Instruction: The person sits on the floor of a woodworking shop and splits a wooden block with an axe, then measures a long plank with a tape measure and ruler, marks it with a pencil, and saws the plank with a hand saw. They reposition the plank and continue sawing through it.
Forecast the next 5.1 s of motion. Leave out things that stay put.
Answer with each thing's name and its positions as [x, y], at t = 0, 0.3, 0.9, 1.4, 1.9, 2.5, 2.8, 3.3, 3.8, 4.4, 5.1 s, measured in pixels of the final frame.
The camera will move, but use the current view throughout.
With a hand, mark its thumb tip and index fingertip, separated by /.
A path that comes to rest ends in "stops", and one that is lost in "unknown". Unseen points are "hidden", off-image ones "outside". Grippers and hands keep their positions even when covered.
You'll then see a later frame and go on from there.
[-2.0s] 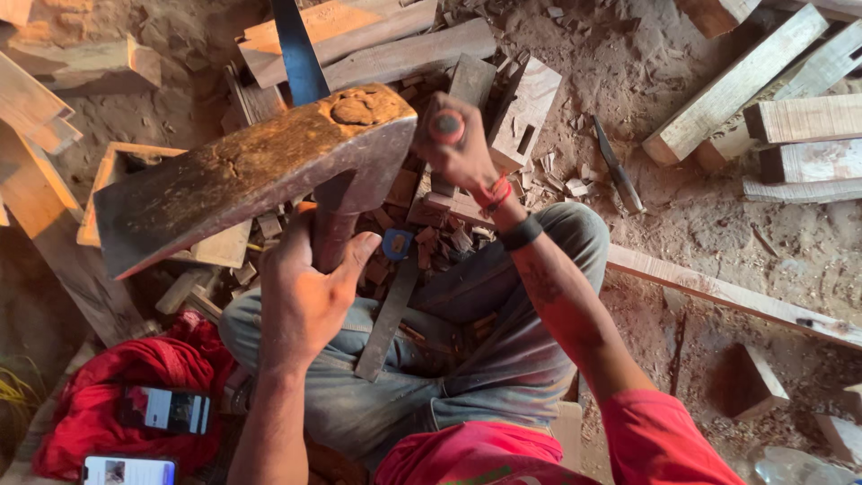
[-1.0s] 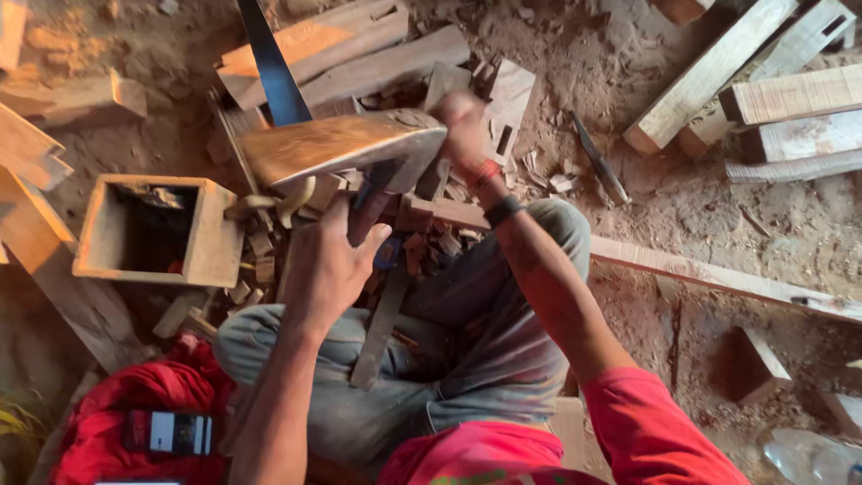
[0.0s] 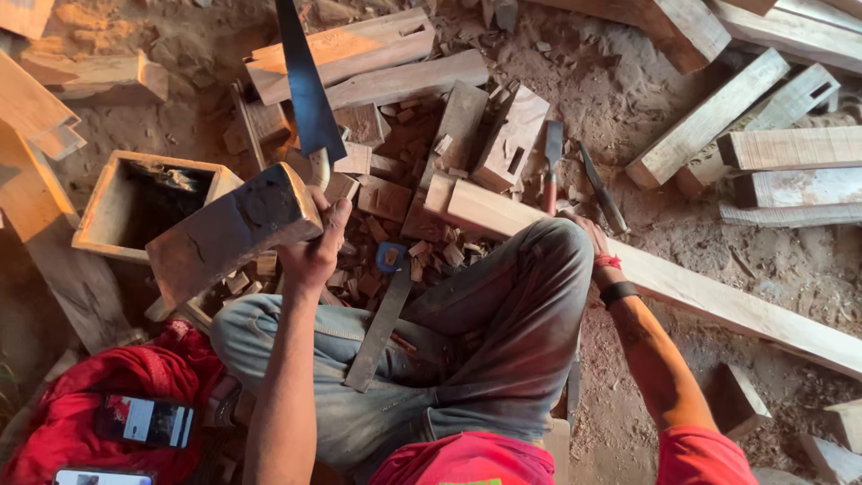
long-handled axe (adze): [285, 222] [296, 245] [377, 153] [408, 203] [420, 198] [416, 233] [414, 168] [423, 152] [423, 147] [436, 168] [417, 249]
long wooden plank: [653, 276] [658, 279] [645, 289] [626, 287] [624, 286] [625, 287] [620, 287] [622, 284] stops
left hand: [343, 202]/[329, 220] [353, 222]/[352, 241] [373, 224]/[380, 206] [404, 258]/[395, 251] [411, 259]/[405, 244] [417, 253]/[409, 249] [402, 244]/[398, 227] [401, 241]/[399, 225] [401, 242]/[399, 226] [418, 243]/[411, 223] [416, 269]/[406, 269]
right hand: [564, 244]/[577, 250] [577, 239]/[592, 238] [570, 272]/[581, 238] [570, 264]/[576, 237] [568, 266]/[569, 241] [566, 263]/[563, 240] [566, 270]/[565, 243] [565, 264]/[562, 234] stops

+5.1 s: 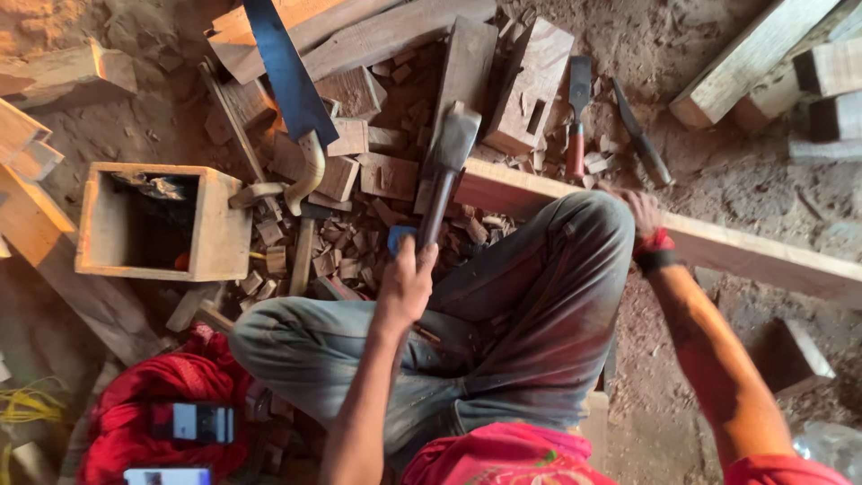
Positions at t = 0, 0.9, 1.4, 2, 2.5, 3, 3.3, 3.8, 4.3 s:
long-handled axe (adze): [432, 218] [415, 134] [419, 130] [430, 144] [424, 160] [418, 153] [429, 229] [430, 222] [427, 200]
left hand: [433, 241]/[423, 239] [408, 236]/[402, 207] [409, 233]/[405, 211] [419, 232]/[420, 229] [417, 242]/[413, 229] [409, 245]/[408, 230] [434, 248]/[424, 239] [432, 249]/[425, 249] [431, 243]/[428, 245]
right hand: [597, 207]/[592, 173] [600, 209]/[592, 178] [600, 206]/[594, 173] [595, 211]/[593, 179] [597, 213]/[596, 192] [601, 209]/[596, 178] stops

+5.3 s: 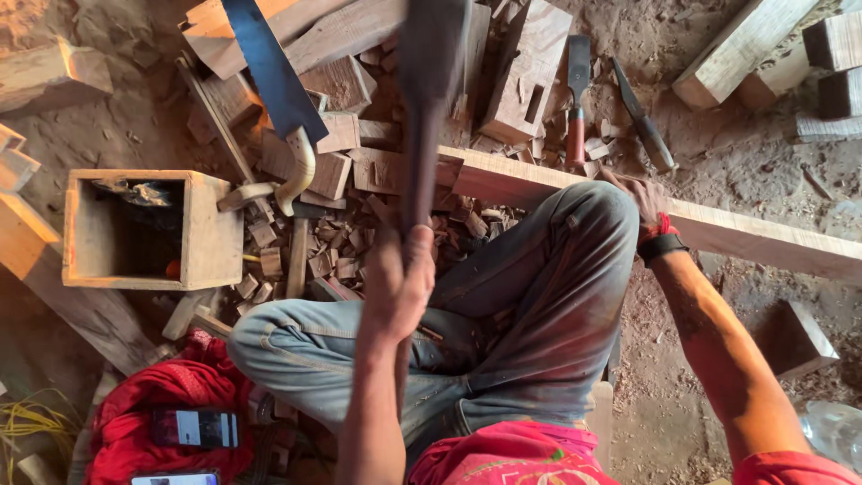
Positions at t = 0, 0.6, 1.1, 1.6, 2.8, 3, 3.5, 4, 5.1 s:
long-handled axe (adze): [419, 175] [432, 208] [430, 195] [425, 187] [430, 226] [431, 175] [424, 177] [421, 179] [413, 165]
left hand: [426, 230]/[431, 232] [437, 233]/[439, 242] [437, 231]/[444, 238] [429, 231]/[435, 234] [438, 238]/[428, 227] [416, 248]/[413, 230] [423, 236]/[422, 244] [423, 230]/[425, 239] [415, 229]/[423, 235]

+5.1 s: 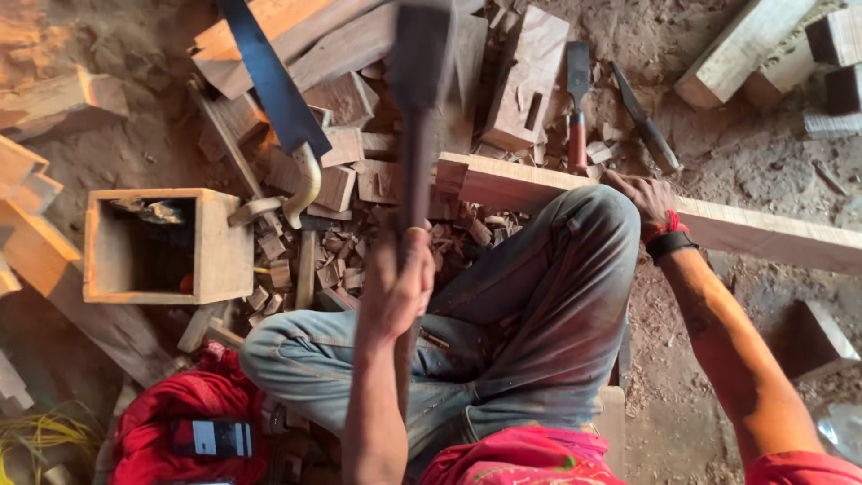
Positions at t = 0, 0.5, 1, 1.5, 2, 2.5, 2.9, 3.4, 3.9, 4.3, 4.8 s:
long-handled axe (adze): [415, 175] [423, 199] [433, 216] [428, 212] [432, 228] [418, 228] [417, 221] [416, 224] [416, 223] [413, 212] [436, 196]
long wooden plank: [680, 222] [679, 223] [676, 223] [680, 218] [674, 221] [685, 203] [684, 191] [682, 188] [698, 178] [691, 180] [681, 188]
left hand: [419, 238]/[428, 243] [433, 241]/[433, 252] [437, 245]/[436, 252] [432, 239]/[431, 255] [436, 248]/[434, 238] [424, 257]/[425, 265] [423, 250]/[421, 260] [423, 253]/[422, 258] [422, 251]/[424, 254] [426, 241]/[424, 245] [445, 212]/[434, 221]
right hand: [607, 194]/[602, 168] [607, 196]/[603, 175] [605, 194]/[606, 177] [605, 190]/[601, 167] [603, 191]/[599, 161] [599, 183]/[599, 145] [591, 172]/[586, 138] [583, 165]/[565, 161] [599, 162]/[617, 146] [599, 174]/[610, 150] [593, 189]/[607, 161]

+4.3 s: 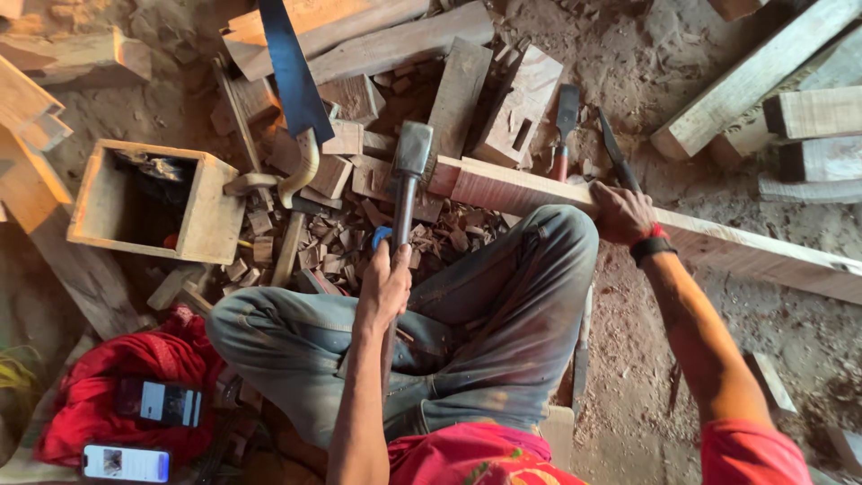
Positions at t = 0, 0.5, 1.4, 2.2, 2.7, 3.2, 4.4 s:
long-handled axe (adze): [401, 220] [428, 204] [436, 171] [424, 181] [426, 209] [420, 220] [419, 213]
long wooden plank: [663, 233] [653, 239] [649, 240] [651, 241] [649, 242] [646, 241] [657, 244]
left hand: [409, 248]/[407, 253] [430, 221]/[419, 230] [431, 229]/[428, 235] [423, 224]/[424, 235] [429, 230]/[420, 238] [422, 244]/[412, 252] [417, 246]/[417, 258]

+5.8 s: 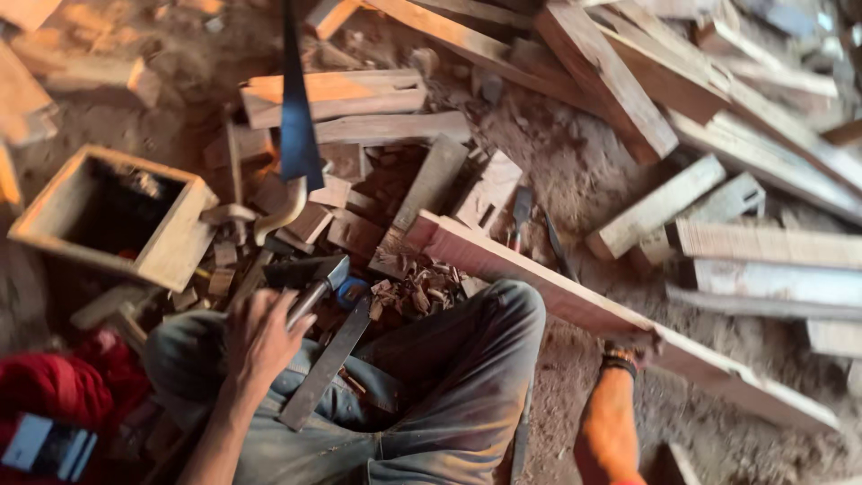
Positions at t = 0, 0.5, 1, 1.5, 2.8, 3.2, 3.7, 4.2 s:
long-handled axe (adze): [304, 304] [271, 345] stops
long wooden plank: [620, 321] [686, 315] [619, 355] [592, 371] [582, 372] stops
blue tape measure: [352, 292] [352, 292] [352, 292] [352, 292] [352, 292] [352, 292] [355, 281] [331, 350]
blue marking pencil: hidden hidden hidden hidden hidden [327, 331] [318, 386] [263, 442]
left hand: [309, 322]/[290, 292] [430, 226]/[415, 200] [446, 286]/[437, 239] [419, 307]/[418, 274] [371, 318]/[365, 307] [319, 356]/[320, 346] [329, 378]/[305, 360] [313, 410]/[297, 392]
right hand: [669, 321]/[659, 324] [773, 326]/[761, 315] [755, 375]/[741, 355] [703, 401]/[683, 375] [582, 410]/[578, 408] [385, 370]/[372, 358] [350, 268]/[354, 243] [330, 360]/[337, 303]

